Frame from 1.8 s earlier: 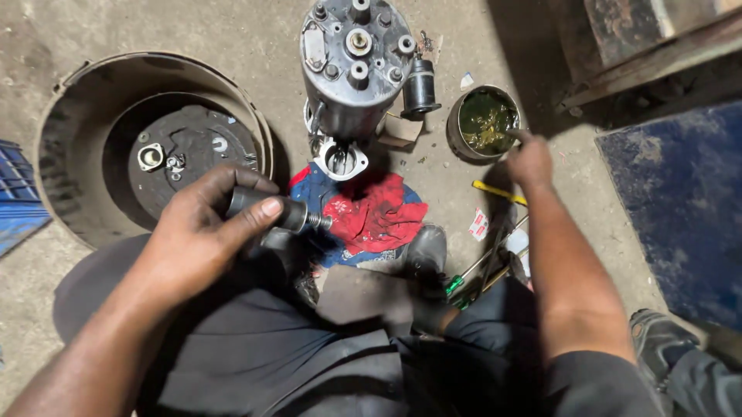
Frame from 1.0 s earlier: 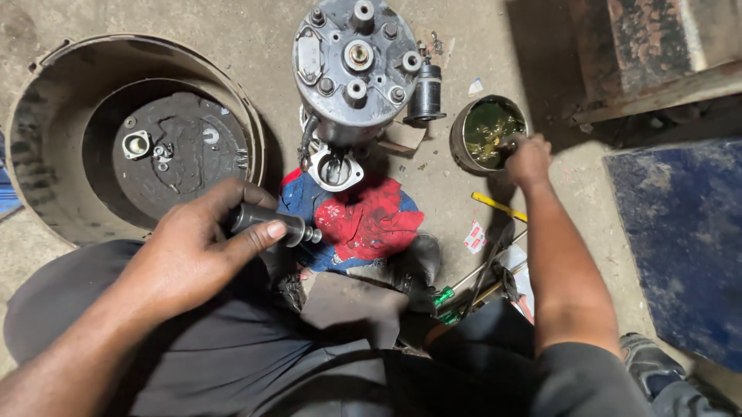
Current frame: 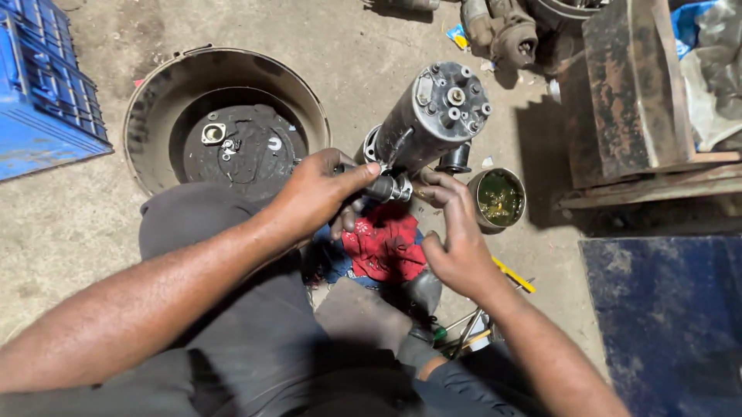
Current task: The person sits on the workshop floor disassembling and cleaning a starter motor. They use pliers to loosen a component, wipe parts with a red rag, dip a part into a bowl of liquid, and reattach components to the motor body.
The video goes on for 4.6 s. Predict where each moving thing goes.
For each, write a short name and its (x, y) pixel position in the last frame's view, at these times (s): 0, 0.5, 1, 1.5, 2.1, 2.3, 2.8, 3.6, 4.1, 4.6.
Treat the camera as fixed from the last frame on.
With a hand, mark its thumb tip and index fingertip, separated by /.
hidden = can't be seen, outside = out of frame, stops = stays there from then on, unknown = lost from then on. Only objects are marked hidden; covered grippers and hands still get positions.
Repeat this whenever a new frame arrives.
black cylindrical solenoid plunger: (377, 185) (347, 174) (354, 188) (359, 189) (389, 180) (433, 181) (459, 182) (453, 178) (434, 175) (436, 173)
left hand: (375, 170)/(362, 182) (364, 150)/(366, 174) (379, 184)/(373, 166) (374, 195)/(376, 172) (374, 188)/(368, 176) (391, 204)/(391, 183) (393, 205)/(402, 184) (396, 190)/(396, 165) (389, 192)/(382, 170) (390, 197)/(388, 173)
right hand: (431, 233)/(424, 190) (397, 226)/(393, 188) (427, 219)/(411, 175) (431, 221)/(404, 177) (424, 198)/(435, 183) (412, 200)/(426, 185) (402, 206)/(417, 188) stops

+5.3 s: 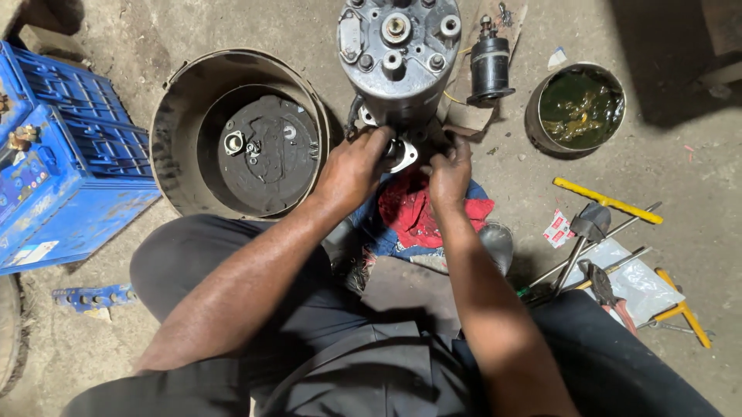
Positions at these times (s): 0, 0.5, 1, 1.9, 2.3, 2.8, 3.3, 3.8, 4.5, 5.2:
black cylindrical solenoid plunger: (393, 148) (385, 135) (379, 111) stops
red rag: (420, 214) (429, 202) (368, 229) (376, 220) (368, 206) (314, 193) (332, 246) (346, 230) (400, 205) (418, 176)
small metal coil spring: (308, 150) (308, 150) (308, 150) hidden hidden hidden hidden (348, 177) hidden hidden
left hand: (384, 164)/(389, 131) (382, 166)/(361, 128) (394, 166)/(395, 161) (297, 130)/(299, 131) (253, 128)/(252, 122) (321, 136)/(329, 157) (326, 178)/(334, 156) (327, 194)/(336, 169) (350, 172)/(341, 135) (389, 130)/(367, 112)
right hand: (435, 157)/(448, 129) (409, 222)/(411, 191) (383, 207)/(371, 193) (389, 203)/(396, 186) (389, 196)/(397, 198) (305, 226)/(307, 180) (360, 205)/(329, 186) (386, 201)/(359, 183) (432, 191)/(420, 181) (434, 186)/(425, 159)

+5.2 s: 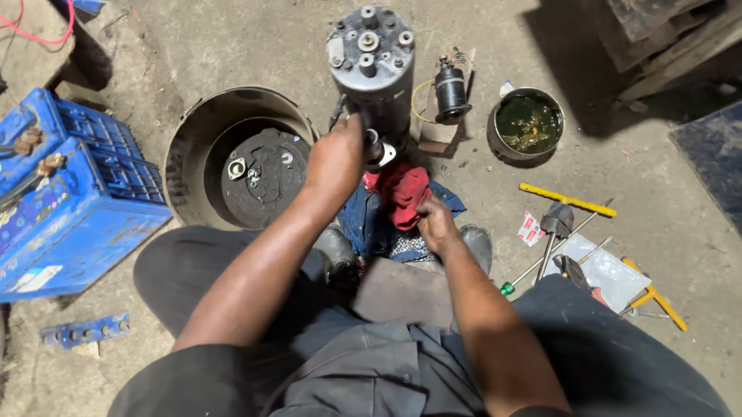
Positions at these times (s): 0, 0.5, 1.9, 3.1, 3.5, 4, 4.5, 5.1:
red rag: (403, 193) (411, 202) (385, 159) (279, 211) (298, 220) (339, 210) stops
black solenoid with yellow wire: (450, 90) (450, 90) (341, 23) (275, 112) (251, 82) (151, 101) (158, 137) (160, 121)
left hand: (376, 147)/(358, 133) (467, 118)/(449, 95) outside (154, 55)/(191, 41) (92, 25)/(154, 31) (59, 68)/(125, 61) (119, 92)/(139, 86) (97, 88)/(143, 76)
right hand: (419, 206)/(410, 184) (423, 192)/(419, 178) (359, 193)/(375, 121) (278, 205)/(283, 192) (327, 223)/(313, 174) (428, 215)/(428, 214) (494, 145)/(494, 113) (514, 134)/(508, 107)

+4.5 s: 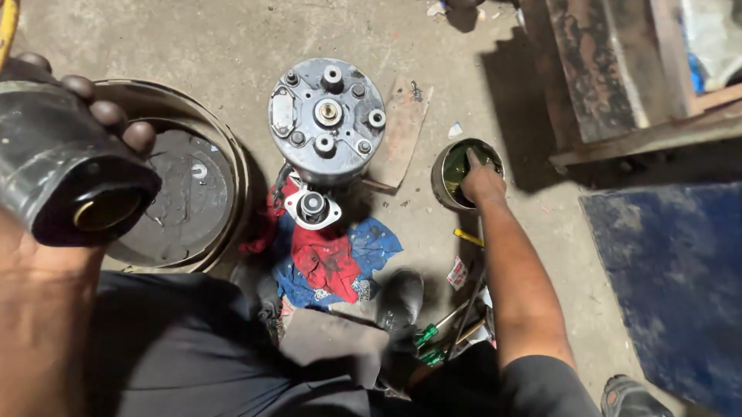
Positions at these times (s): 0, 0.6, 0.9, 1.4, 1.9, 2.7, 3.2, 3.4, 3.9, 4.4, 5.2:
black solenoid with yellow wire: (60, 162) (53, 138) (81, 128) (221, 133) (210, 160) (227, 217) (248, 301) (320, 265) (410, 276) (377, 275) (329, 247)
left hand: outside/(40, 104) outside/(46, 84) outside/(27, 57) (83, 51)/(147, 52) (90, 75)/(148, 75) (40, 133)/(180, 105) (51, 259)/(282, 165) (182, 291)/(335, 170) (388, 378)/(424, 251) (352, 368)/(384, 246) (323, 317)/(322, 218)
right hand: (470, 182)/(472, 147) (494, 180)/(492, 150) (498, 190)/(502, 166) (390, 268)/(395, 219) (314, 211)/(309, 180) (288, 261)/(281, 232) (350, 308)/(305, 230) (353, 311)/(329, 213) (448, 225)/(374, 226) (416, 220)/(342, 241) (342, 212)/(330, 265)

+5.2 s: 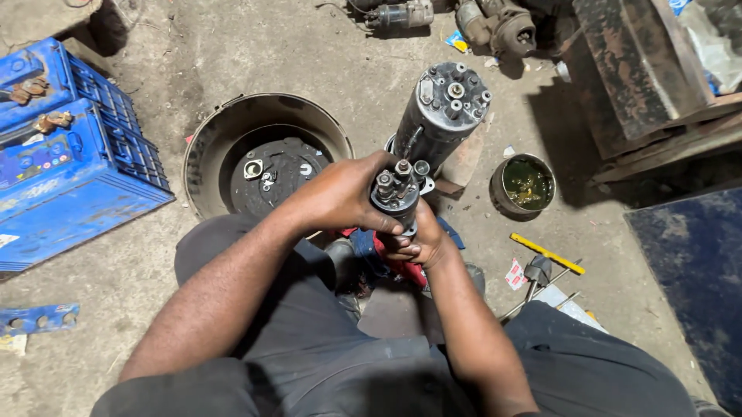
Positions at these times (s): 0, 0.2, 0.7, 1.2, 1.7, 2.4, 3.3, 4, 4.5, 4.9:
black solenoid with yellow wire: (394, 197) (391, 204) (397, 209) (399, 205) (402, 210) (379, 182) (394, 172) (399, 179) (396, 191) (396, 191)
left hand: (393, 233)/(395, 164) (392, 237)/(391, 171) (406, 234)/(391, 184) (407, 233)/(382, 179) (411, 237)/(394, 180) (402, 203)/(367, 161) (419, 186)/(387, 150) (411, 200)/(390, 157) (354, 169)/(339, 126) (202, 173)/(197, 170)
right hand: (400, 184)/(390, 221) (401, 189)/(392, 231) (404, 192)/(381, 211) (399, 197)/(382, 198) (416, 181)/(391, 183) (427, 178)/(402, 201) (402, 198)/(409, 173) (402, 199)/(407, 178) (420, 205)/(421, 194) (382, 249)/(392, 245)

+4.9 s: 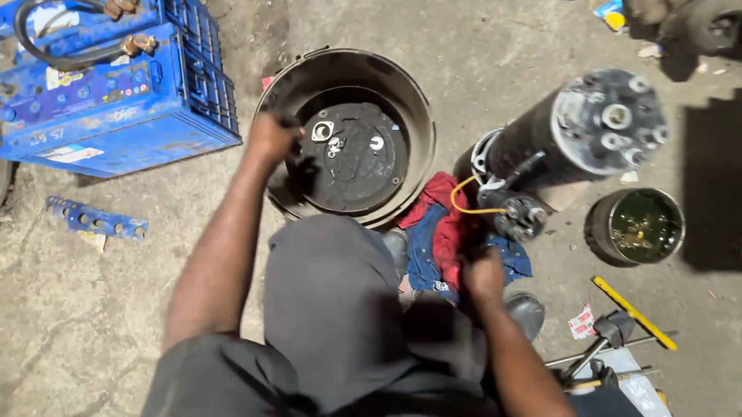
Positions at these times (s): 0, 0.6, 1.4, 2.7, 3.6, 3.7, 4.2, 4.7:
small metal bolt: hidden hidden (410, 200) (511, 218) (511, 223) (510, 222) (509, 227) (511, 232)
left hand: (303, 131)/(299, 126) (339, 148)/(343, 142) (409, 201)/(413, 206) (542, 253)/(556, 199) (527, 247)/(545, 194) (527, 244)/(541, 193) (520, 245)/(541, 198) (518, 245)/(543, 199)
right hand: (461, 256)/(474, 254) (455, 261)/(459, 253) (413, 207)/(414, 197) (508, 223)/(513, 215) (507, 232)/(502, 220) (506, 230)/(499, 221) stops

